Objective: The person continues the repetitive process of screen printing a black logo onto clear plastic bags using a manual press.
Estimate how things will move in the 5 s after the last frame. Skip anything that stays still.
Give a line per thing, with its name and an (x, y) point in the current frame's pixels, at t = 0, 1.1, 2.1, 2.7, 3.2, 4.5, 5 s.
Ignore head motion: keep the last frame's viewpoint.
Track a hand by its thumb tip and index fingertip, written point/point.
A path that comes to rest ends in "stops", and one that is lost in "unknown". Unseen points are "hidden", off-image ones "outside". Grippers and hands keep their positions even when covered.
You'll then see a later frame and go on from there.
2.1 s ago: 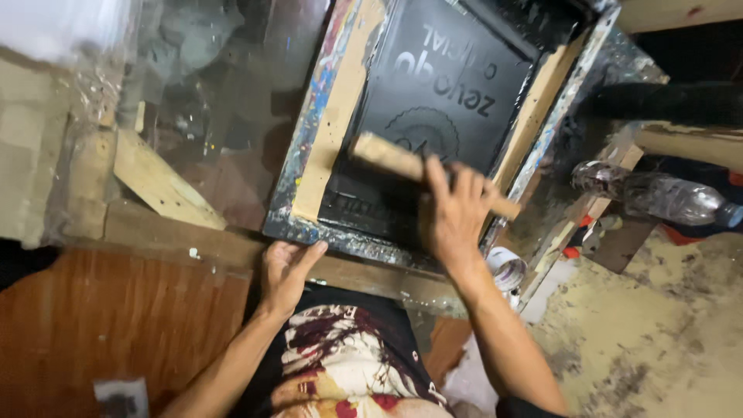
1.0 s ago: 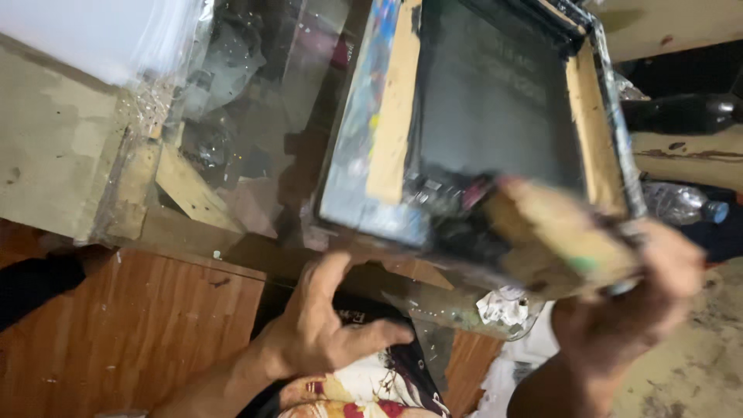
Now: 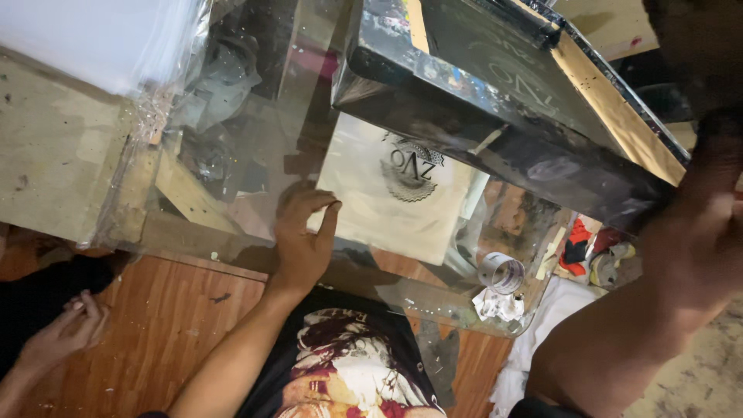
wooden squeegee: (702, 58) (446, 232) (441, 160) (420, 205) (469, 55) hidden hidden
paint-stained screen printing frame: (511, 93) (434, 136) (432, 133) (427, 137) (422, 138) hidden hidden
clear plastic bag with logo: (401, 180) (104, 284) hidden hidden hidden hidden hidden
left hand: (336, 213)/(336, 206) (348, 285)/(312, 282) (327, 263)/(315, 254) (336, 257)/(323, 248) (334, 257)/(333, 258) (326, 221)/(320, 214) (344, 223)/(340, 213)
right hand: (729, 136)/(707, 183) (456, 255)/(451, 222) (450, 190)/(447, 149) (425, 231)/(421, 189) (464, 86)/(474, 38) unknown

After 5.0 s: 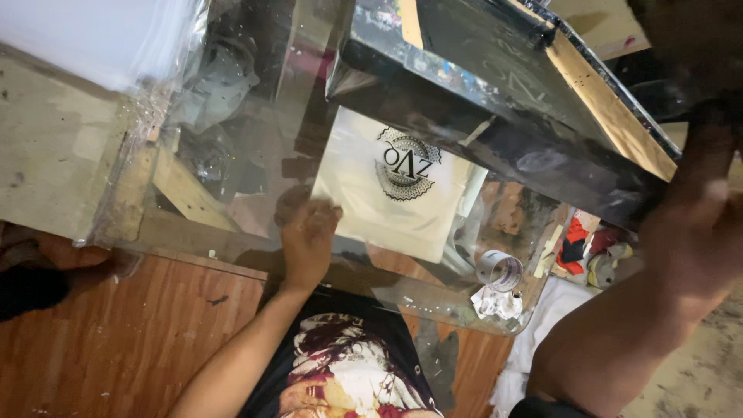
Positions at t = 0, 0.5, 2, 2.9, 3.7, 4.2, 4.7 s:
wooden squeegee: hidden (687, 73) (432, 169) (439, 113) (561, 220) hidden hidden
paint-stained screen printing frame: hidden (494, 93) (428, 138) (424, 133) (453, 101) hidden hidden
clear plastic bag with logo: (397, 176) (329, 181) hidden hidden hidden hidden hidden
left hand: (340, 221)/(336, 211) (222, 210)/(211, 186) (332, 281)/(320, 262) (338, 259)/(335, 262) (389, 280)/(387, 231) (319, 222)/(307, 202) (324, 214)/(324, 208)

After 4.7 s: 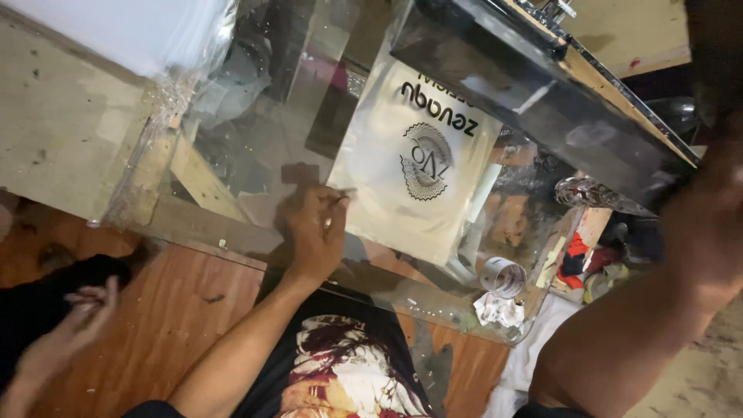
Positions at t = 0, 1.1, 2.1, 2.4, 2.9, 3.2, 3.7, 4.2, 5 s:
wooden squeegee: hidden (454, 218) (472, 80) (482, 47) (502, 235) (681, 117) outside outside (517, 211)
paint-stained screen printing frame: hidden (447, 131) (431, 143) (430, 140) (473, 107) (508, 101) (533, 87) (531, 92) (478, 117)
clear plastic bag with logo: (418, 157) (94, 286) hidden hidden hidden hidden hidden hidden hidden
clear plastic bag with logo: hidden hidden hidden hidden hidden (401, 205) (419, 170) (420, 176) (219, 142)
left hand: (343, 209)/(342, 204) (348, 272)/(330, 260) (341, 267)/(339, 272) (341, 263)/(343, 267) (396, 301)/(387, 245) (357, 226)/(348, 193) (340, 210)/(336, 203) (346, 216)/(355, 209) (339, 260)/(330, 223)

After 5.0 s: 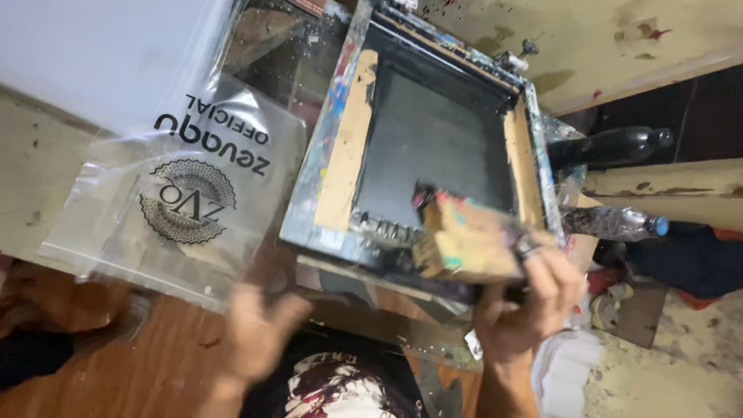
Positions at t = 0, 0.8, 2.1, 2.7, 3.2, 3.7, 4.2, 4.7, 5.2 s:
wooden squeegee: (476, 242) (452, 73) (426, 168) (445, 193) (635, 123) (647, 121) (662, 119) (575, 201) (434, 260)
paint-stained screen printing frame: (432, 157) (404, 171) (413, 174) (413, 161) (468, 132) (474, 131) (480, 129) (444, 144) (418, 170)
clear plastic bag with logo: hidden hidden hidden hidden (379, 230) (389, 208) (391, 212) (250, 170) (243, 174)
left hand: (310, 298)/(305, 262) (342, 309)/(323, 311) (339, 294)/(338, 295) (354, 309)/(340, 318) (335, 259)/(311, 217) (324, 252)/(323, 242) (316, 243)/(311, 239) (173, 263)/(127, 246) (333, 316)/(303, 294)
right hand: (515, 271)/(530, 259) (449, 96)/(450, 64) (423, 193)/(422, 159) (460, 204)/(458, 179) (643, 206)/(651, 192) unknown

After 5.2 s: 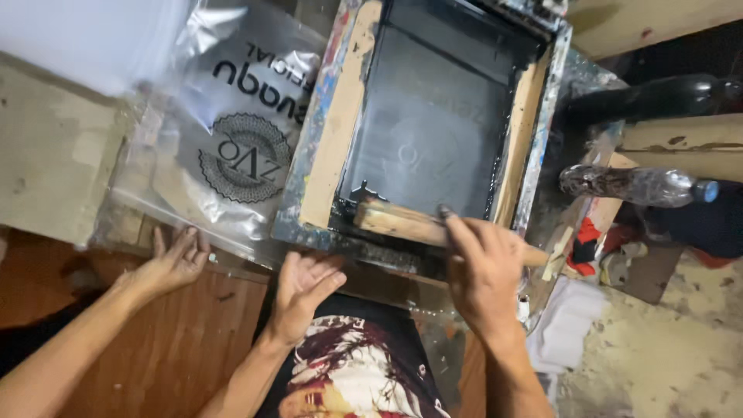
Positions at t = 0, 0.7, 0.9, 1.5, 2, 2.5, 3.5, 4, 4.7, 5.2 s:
wooden squeegee: (448, 236) (469, 45) (456, 98) (423, 195) (471, 36) (473, 200) outside (719, 70) (467, 216) (480, 10)
paint-stained screen printing frame: (432, 134) (419, 138) (422, 133) (426, 132) (422, 132) (435, 117) (521, 76) (498, 97) (432, 123) (415, 129)
clear plastic bag with logo: hidden hidden hidden hidden hidden hidden (395, 187) (308, 181) (157, 155) (157, 155)
left hand: (340, 290)/(309, 266) (340, 278)/(308, 278) (334, 267)/(316, 262) (337, 261)/(318, 250) (334, 258)/(332, 261) (358, 308)/(320, 281) (327, 221)/(327, 217) (185, 217)/(173, 210) (346, 297)/(329, 275) (336, 278)/(313, 279)
right hand: (455, 253)/(451, 223) (470, 79)/(471, 24) (464, 127)/(461, 79) (419, 217)/(416, 183) (454, 64)/(466, 11) (510, 213)/(524, 175) outside (708, 169)/outside (493, 239)/(495, 221) (478, 45)/(481, 3)

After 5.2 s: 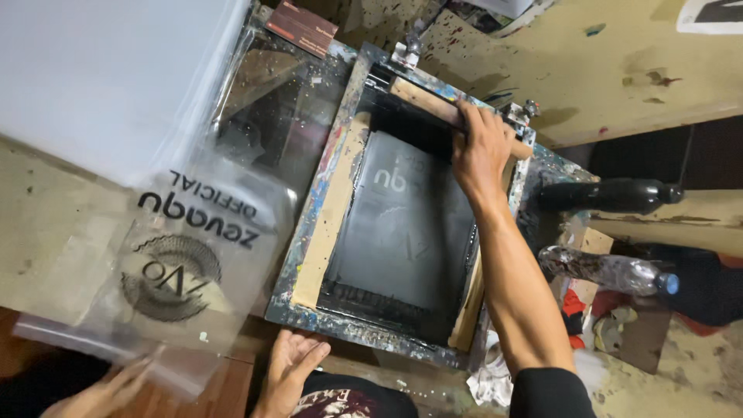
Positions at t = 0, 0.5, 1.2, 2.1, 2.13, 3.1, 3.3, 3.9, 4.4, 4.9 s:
wooden squeegee: (459, 118) (435, 178) (408, 298) (444, 126) (444, 133) (700, 205) (714, 227) (703, 290) (479, 335) (425, 316)
paint-stained screen printing frame: (404, 207) (409, 206) (416, 210) (406, 205) (405, 203) (496, 191) (499, 201) (483, 231) (437, 233) (416, 208)
clear plastic bag with logo: hidden hidden hidden hidden hidden (392, 247) (392, 246) (361, 259) (250, 209) (250, 209)
left hand: (325, 353)/(302, 353) (323, 352)/(297, 356) (319, 331)/(308, 325) (324, 337)/(324, 348) (325, 339)/(325, 349) (317, 309)/(310, 294) (315, 305)/(314, 297) (266, 306)/(259, 295) (320, 376)/(309, 342) (332, 360)/(307, 354)
right hand: (458, 145)/(459, 114) (437, 194)/(434, 173) (404, 319)/(404, 288) (443, 157)/(449, 112) (444, 161)/(450, 116) (712, 267)/(719, 260) (711, 277)/outside (683, 296)/outside (509, 364)/(530, 351) (433, 333)/(426, 296)

